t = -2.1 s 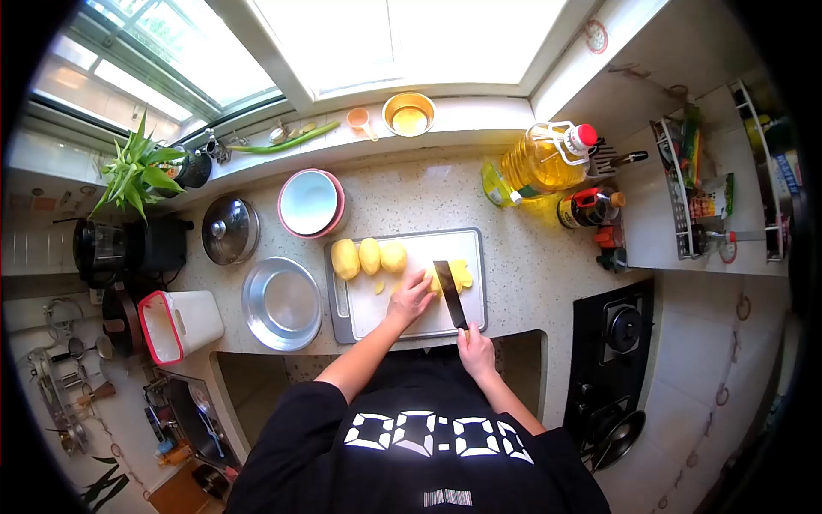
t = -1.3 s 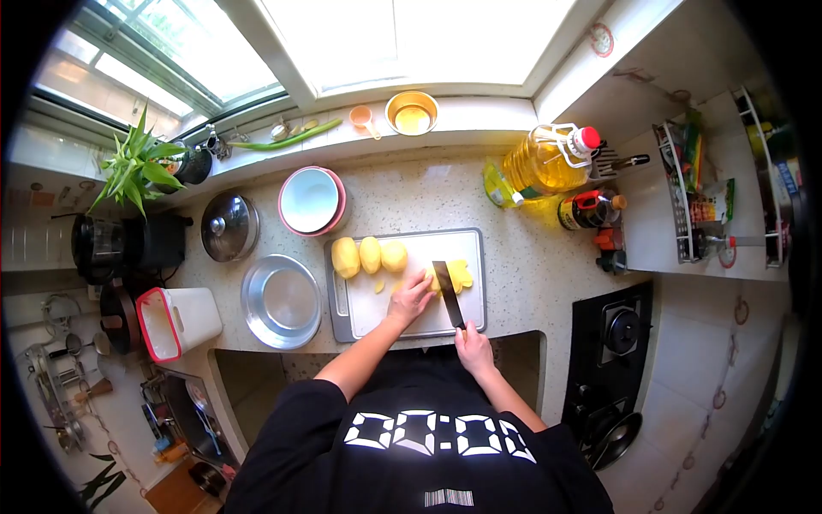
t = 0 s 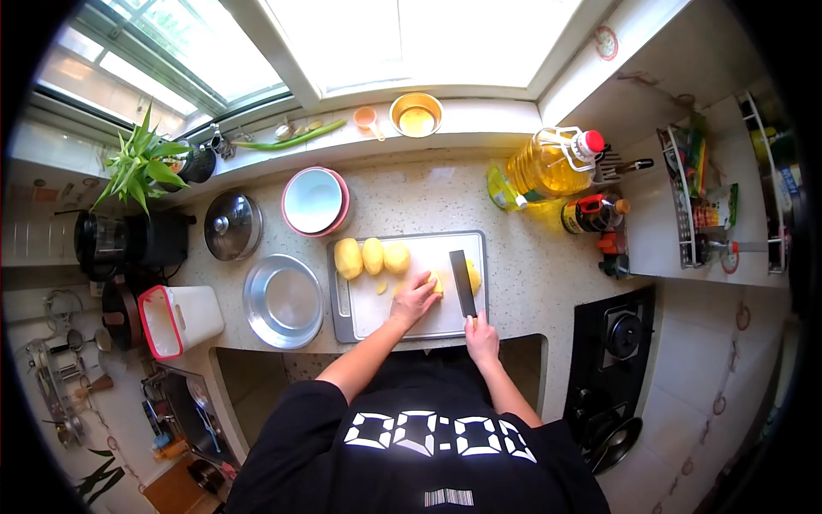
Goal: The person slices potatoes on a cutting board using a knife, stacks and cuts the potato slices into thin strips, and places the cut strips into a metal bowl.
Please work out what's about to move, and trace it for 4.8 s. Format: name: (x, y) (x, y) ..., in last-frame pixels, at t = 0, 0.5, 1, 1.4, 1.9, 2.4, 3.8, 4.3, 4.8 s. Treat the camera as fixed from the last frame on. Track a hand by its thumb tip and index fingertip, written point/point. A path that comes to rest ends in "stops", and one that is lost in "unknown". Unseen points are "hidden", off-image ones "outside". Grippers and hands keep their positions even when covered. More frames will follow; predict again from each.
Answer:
dark-bladed kitchen knife: (464, 285) (453, 296) (453, 300) (452, 300) (450, 298) (445, 292) (451, 299) (446, 294) (438, 288)
right hand: (468, 319)/(475, 318) (462, 332)/(470, 332) (462, 335)/(470, 334) (462, 336)/(470, 336) (459, 335)/(467, 334) (450, 326)/(458, 323) (458, 335)/(466, 336) (452, 329)/(461, 329) (445, 320)/(454, 319)

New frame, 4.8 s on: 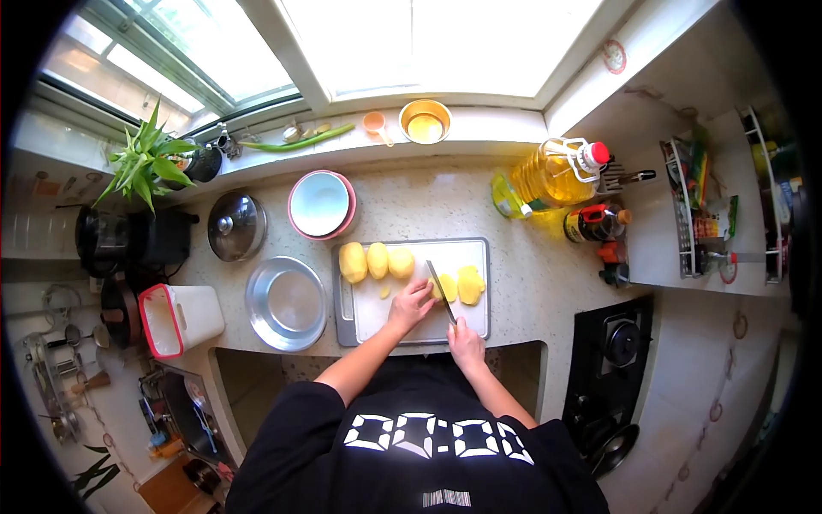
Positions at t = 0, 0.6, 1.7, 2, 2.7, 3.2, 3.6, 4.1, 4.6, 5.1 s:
right hand: (449, 326)/(457, 324) (452, 329)/(461, 328) (463, 336)/(471, 336) (462, 336)/(471, 336) (455, 329)/(463, 326) (446, 322)/(455, 319) (451, 324)/(460, 323) (462, 330)/(469, 331) stops

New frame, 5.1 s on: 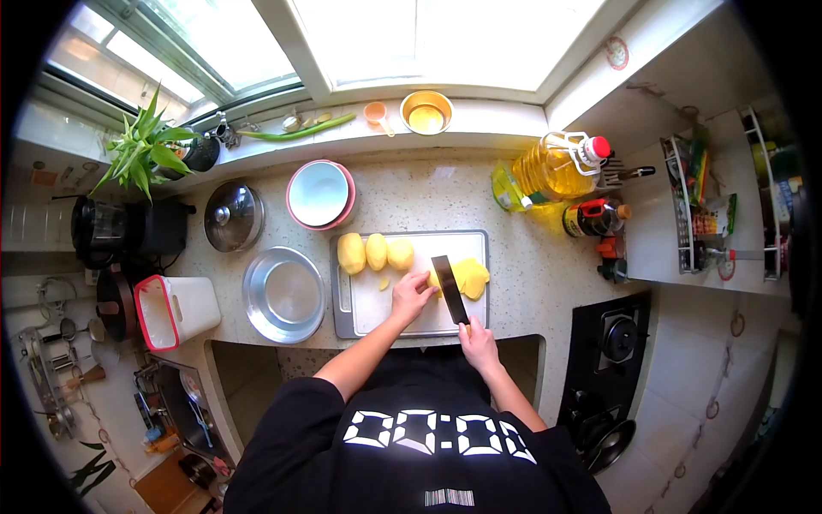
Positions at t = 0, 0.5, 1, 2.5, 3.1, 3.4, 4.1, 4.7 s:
right hand: (460, 325)/(468, 326) (453, 322)/(462, 321) (447, 320)/(455, 317) (458, 328)/(467, 328) (451, 322)/(458, 321) (446, 316)/(454, 313) (461, 327)/(469, 327) (457, 332)/(465, 331)

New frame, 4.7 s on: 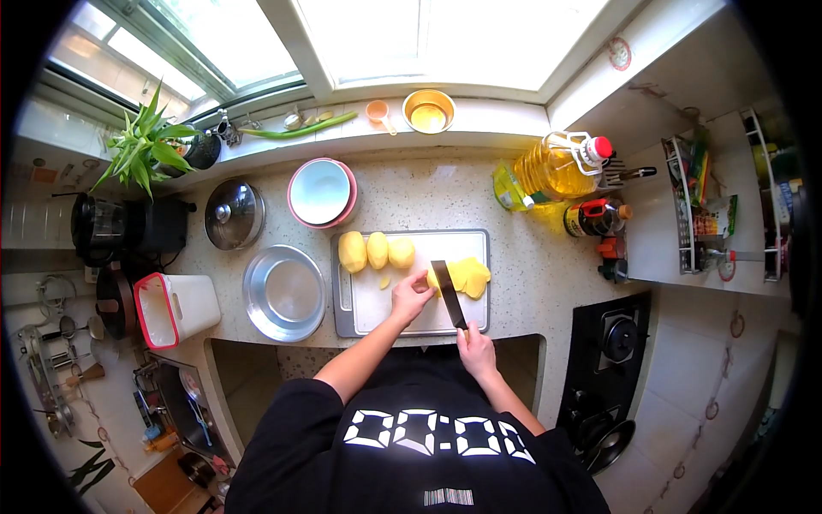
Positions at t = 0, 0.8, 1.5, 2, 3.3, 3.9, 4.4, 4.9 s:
right hand: (458, 331)/(466, 330) (454, 329)/(463, 329) (446, 318)/(454, 315) (456, 316)/(464, 315) (455, 333)/(464, 333) (452, 331)/(460, 330) (446, 323)/(455, 321) (455, 327)/(464, 328)

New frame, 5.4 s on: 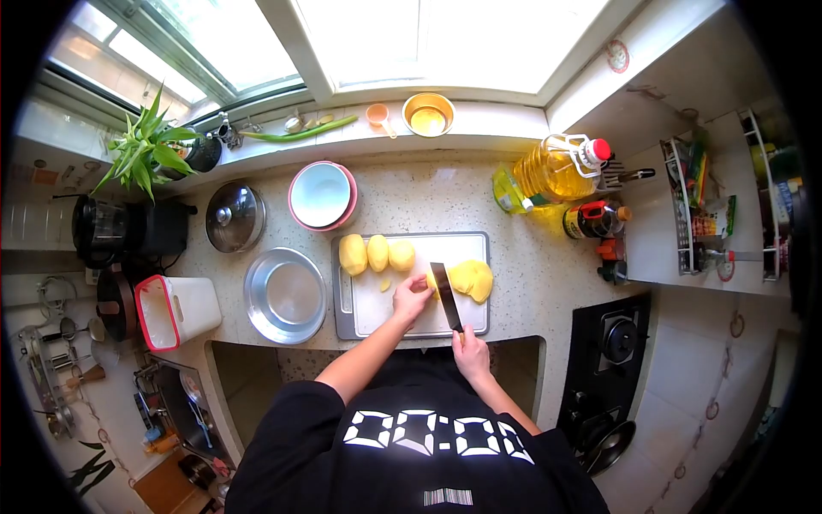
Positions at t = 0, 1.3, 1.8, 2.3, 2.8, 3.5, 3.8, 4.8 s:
right hand: (454, 334)/(463, 335) (450, 332)/(459, 331) (446, 327)/(455, 325) (443, 322)/(452, 319) (441, 320)/(450, 319) (454, 316)/(461, 316) (455, 327)/(463, 327) (455, 333)/(463, 335)

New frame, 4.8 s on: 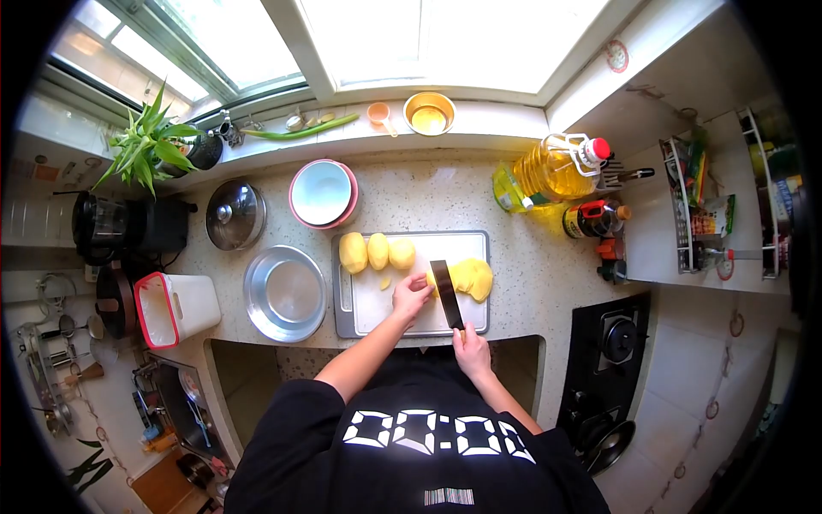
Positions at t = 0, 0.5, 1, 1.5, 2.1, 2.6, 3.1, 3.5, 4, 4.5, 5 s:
right hand: (454, 331)/(463, 333) (454, 331)/(462, 333) (453, 331)/(462, 332) (452, 331)/(462, 332) (452, 330)/(462, 331) (451, 329)/(461, 328) (446, 322)/(454, 320) (443, 319)/(452, 317) (445, 318)/(454, 316) (454, 324)/(462, 324) (455, 333)/(463, 335)

